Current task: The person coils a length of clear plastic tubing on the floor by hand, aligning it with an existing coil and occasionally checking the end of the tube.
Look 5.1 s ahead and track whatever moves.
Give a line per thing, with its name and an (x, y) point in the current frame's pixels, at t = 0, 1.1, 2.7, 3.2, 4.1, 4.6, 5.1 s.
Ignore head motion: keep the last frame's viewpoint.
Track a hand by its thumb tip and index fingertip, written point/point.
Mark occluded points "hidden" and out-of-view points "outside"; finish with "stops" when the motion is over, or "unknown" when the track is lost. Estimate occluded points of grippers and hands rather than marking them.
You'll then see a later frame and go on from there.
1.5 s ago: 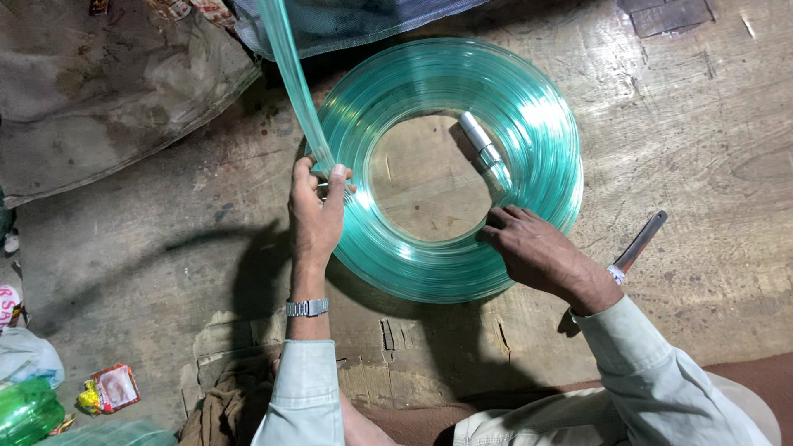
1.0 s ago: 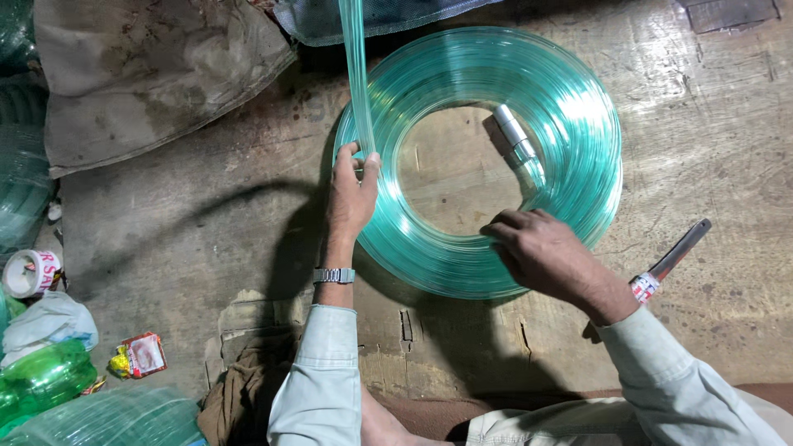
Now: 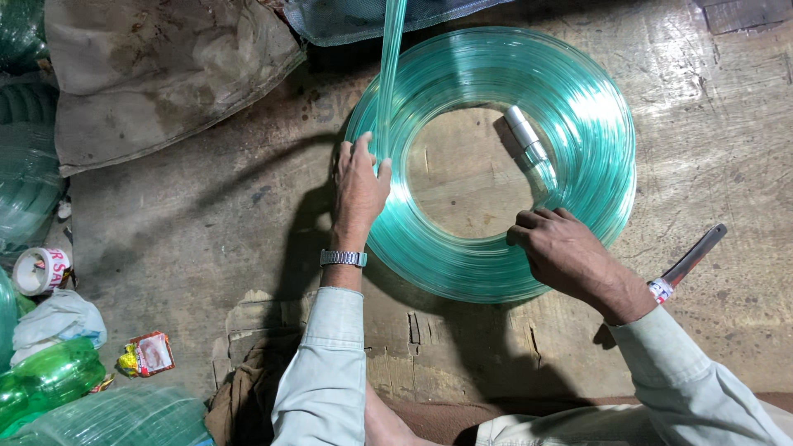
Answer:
clear green plastic tubing: (471, 81) (458, 81) (471, 73) (464, 70) (470, 70) (474, 73) (484, 70)
left hand: (387, 163)/(373, 141) (402, 105)/(390, 77) (398, 115)/(413, 101) (388, 116)/(409, 104) (395, 117)/(406, 108) (379, 122)/(396, 110) (392, 167)/(393, 148)
right hand: (528, 247)/(522, 247) (414, 240)/(414, 216) outside outside (611, 91)/(620, 84) (613, 103)/(621, 98) (627, 103)/(631, 102)

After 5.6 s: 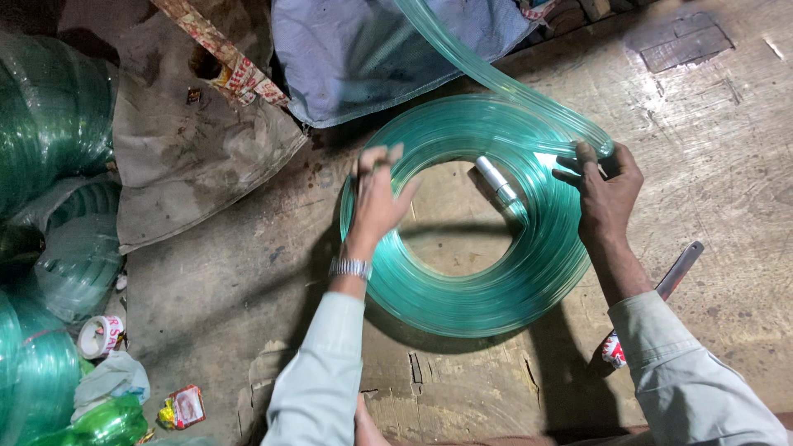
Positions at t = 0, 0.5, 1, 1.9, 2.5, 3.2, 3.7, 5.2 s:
clear green plastic tubing: (458, 131) (472, 132) (448, 147) (444, 136) (446, 137) (453, 135) (456, 137) (447, 142)
left hand: (418, 179)/(398, 150) (513, 142)/(536, 102) (375, 271)/(387, 267) (365, 234)/(378, 211) (359, 227)/(378, 205) (381, 212)/(377, 212) (377, 214)/(359, 205) (398, 215)/(384, 191)
right hand: (581, 140)/(588, 141) (580, 144)/(587, 140) (550, 193)/(555, 163) (537, 194)/(550, 180) (539, 196)/(550, 184) (481, 280)/(477, 270) (511, 278)/(502, 274) (459, 251)/(458, 240)

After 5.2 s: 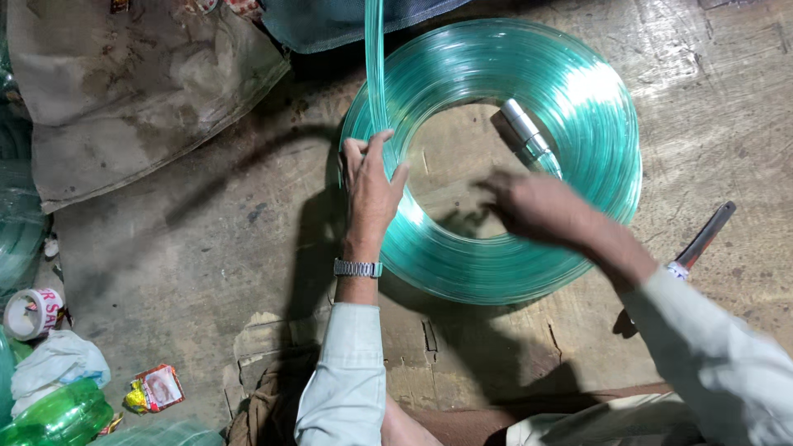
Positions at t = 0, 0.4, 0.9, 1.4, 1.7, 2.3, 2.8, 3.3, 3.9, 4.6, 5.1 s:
clear green plastic tubing: (473, 74) (464, 73) (479, 68) (497, 62) (499, 67) (497, 66) (493, 66) (495, 66) (516, 67) (571, 59) (533, 79)
left hand: (407, 165)/(392, 134) (403, 142)/(392, 118) (400, 144)/(398, 122) (419, 136)/(415, 123) (420, 129)/(424, 109) (402, 134)/(423, 120) (419, 134)/(428, 125) (411, 132)/(423, 123) (438, 216)/(423, 222) outside (660, 296)/(730, 283)

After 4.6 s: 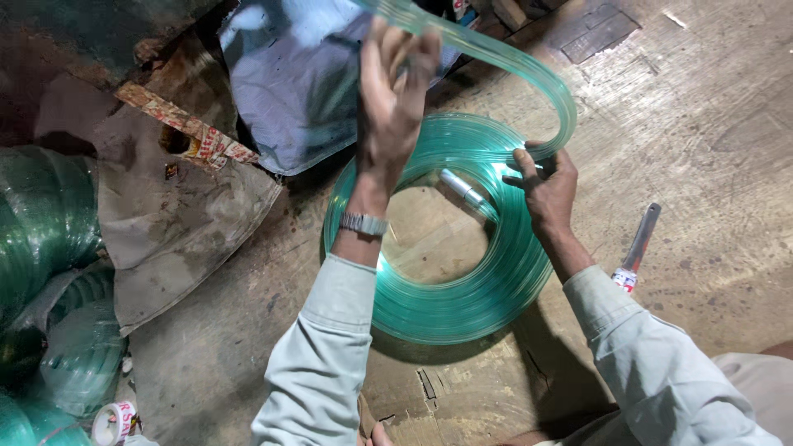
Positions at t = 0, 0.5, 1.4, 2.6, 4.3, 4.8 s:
clear green plastic tubing: (441, 141) (412, 163) (390, 162) (393, 159) (391, 164) (400, 158)
left hand: (428, 56)/(392, 17) (447, 286)/(467, 268) (343, 260)/(342, 240) (326, 245)/(336, 236) (358, 228)/(344, 214) (370, 226)/(352, 215)
right hand: (519, 151)/(525, 146) (515, 186)/(515, 153) (492, 198)/(510, 183) (491, 212)/(506, 187) unknown

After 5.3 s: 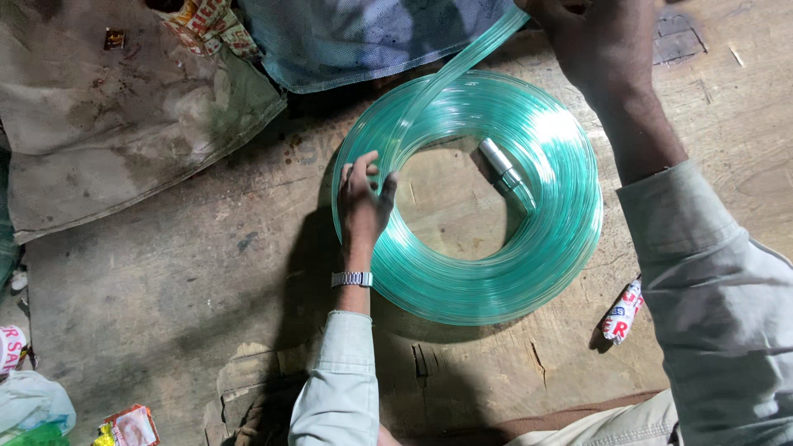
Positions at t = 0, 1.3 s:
left hand: (396, 171)/(375, 154) (391, 166)/(395, 144)
right hand: outside/(565, 9) (549, 79)/(580, 68)

